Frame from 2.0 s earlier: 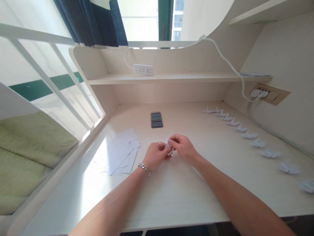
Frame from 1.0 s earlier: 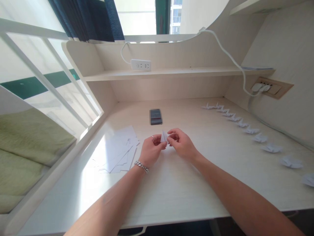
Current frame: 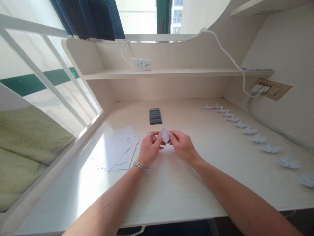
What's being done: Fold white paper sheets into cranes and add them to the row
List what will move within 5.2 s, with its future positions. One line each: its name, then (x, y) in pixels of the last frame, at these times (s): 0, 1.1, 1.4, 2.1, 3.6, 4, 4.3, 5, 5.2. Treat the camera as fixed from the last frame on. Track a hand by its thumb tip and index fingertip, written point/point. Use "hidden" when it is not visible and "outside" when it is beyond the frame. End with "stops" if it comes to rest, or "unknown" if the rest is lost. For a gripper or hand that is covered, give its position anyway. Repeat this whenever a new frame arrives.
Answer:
partly folded white paper crane: (164, 136) (167, 141) (168, 143) (167, 138) (166, 139) (165, 141) (163, 144) (163, 140) (163, 141)
left hand: (163, 136)/(162, 135) (166, 135)/(165, 135) (165, 140)/(165, 138) (164, 141)/(163, 136) (164, 139)/(162, 138) (166, 144)/(165, 136) (165, 144)/(164, 139) (163, 134)/(166, 137) (165, 139)/(164, 136)

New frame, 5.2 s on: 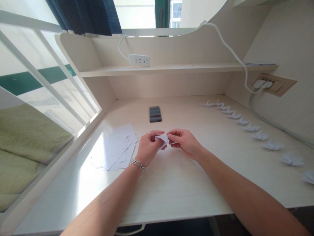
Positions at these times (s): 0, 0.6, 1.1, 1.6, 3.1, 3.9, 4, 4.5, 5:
left hand: (165, 137)/(164, 134) (162, 138)/(159, 132) (159, 136)/(158, 133) (163, 138)/(161, 133) (166, 135)/(166, 134) (165, 141)/(166, 133) (164, 141)/(165, 133) (164, 141)/(166, 133) (168, 141)/(170, 139)

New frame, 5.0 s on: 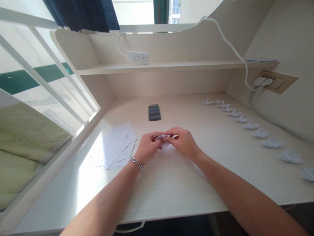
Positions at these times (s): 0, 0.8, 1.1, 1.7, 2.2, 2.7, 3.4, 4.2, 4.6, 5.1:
partly folded white paper crane: (164, 140) (167, 147) (162, 138) (164, 139) (164, 139) (162, 136) (165, 138) (167, 137) stops
left hand: (167, 139)/(169, 137) (168, 145)/(169, 144) (164, 138)/(165, 131) (165, 139)/(165, 134) (167, 134)/(164, 133) (164, 136)/(160, 131) (165, 132)/(166, 135) (165, 134)/(167, 131) (166, 134)/(166, 134) (164, 134)/(163, 134)

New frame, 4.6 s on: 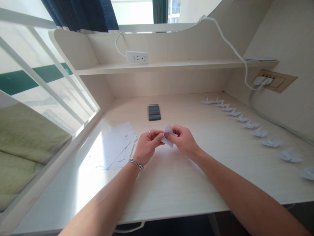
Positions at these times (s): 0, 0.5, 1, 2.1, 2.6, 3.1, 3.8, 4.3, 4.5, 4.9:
partly folded white paper crane: (168, 136) (166, 136) (165, 138) (167, 149) (166, 150) (167, 148) (163, 138) (164, 136) stops
left hand: (165, 134)/(165, 134) (164, 134)/(162, 134) (165, 136)/(163, 137) (169, 147)/(166, 148) (169, 144)/(166, 146) (169, 144)/(166, 147) (165, 134)/(163, 137) (167, 137)/(163, 132) (168, 137)/(164, 131) (169, 142)/(165, 132)

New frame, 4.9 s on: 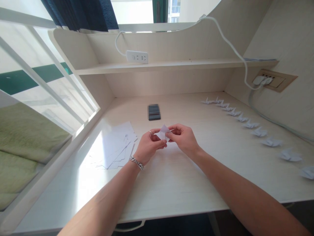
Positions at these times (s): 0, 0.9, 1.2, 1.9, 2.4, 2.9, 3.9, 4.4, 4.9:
partly folded white paper crane: (163, 133) (165, 139) (163, 139) (165, 136) (166, 138) (165, 136) (164, 138) (165, 133) (164, 132)
left hand: (169, 141)/(165, 131) (165, 136)/(164, 134) (162, 137)/(163, 135) (167, 139)/(162, 143) (164, 137)/(162, 139) (161, 131)/(160, 135) (161, 135)/(160, 138) (157, 129)/(155, 129) (163, 132)/(161, 130)
right hand: (165, 133)/(166, 131) (166, 135)/(165, 133) (165, 135)/(165, 134) (164, 136)/(165, 134) (164, 135)/(166, 138) (165, 133)/(169, 136) (165, 135)/(166, 137) (167, 131)/(167, 132) (166, 134)/(164, 130)

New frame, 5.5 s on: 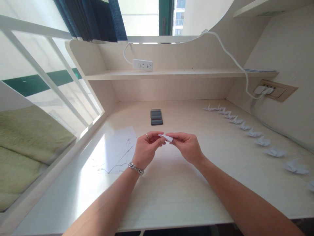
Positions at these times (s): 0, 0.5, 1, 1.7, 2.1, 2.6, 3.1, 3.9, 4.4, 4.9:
partly folded white paper crane: (166, 138) (166, 138) (165, 136) (164, 142) (163, 145) (164, 141) (161, 142) (164, 143) stops
left hand: (166, 138)/(164, 134) (162, 135)/(164, 133) (160, 135)/(161, 131) (168, 144)/(165, 133) (168, 144)/(166, 140) (165, 135)/(168, 141) (162, 142)/(161, 136) (164, 142)/(165, 134) (166, 140)/(169, 140) (170, 143)/(169, 136)

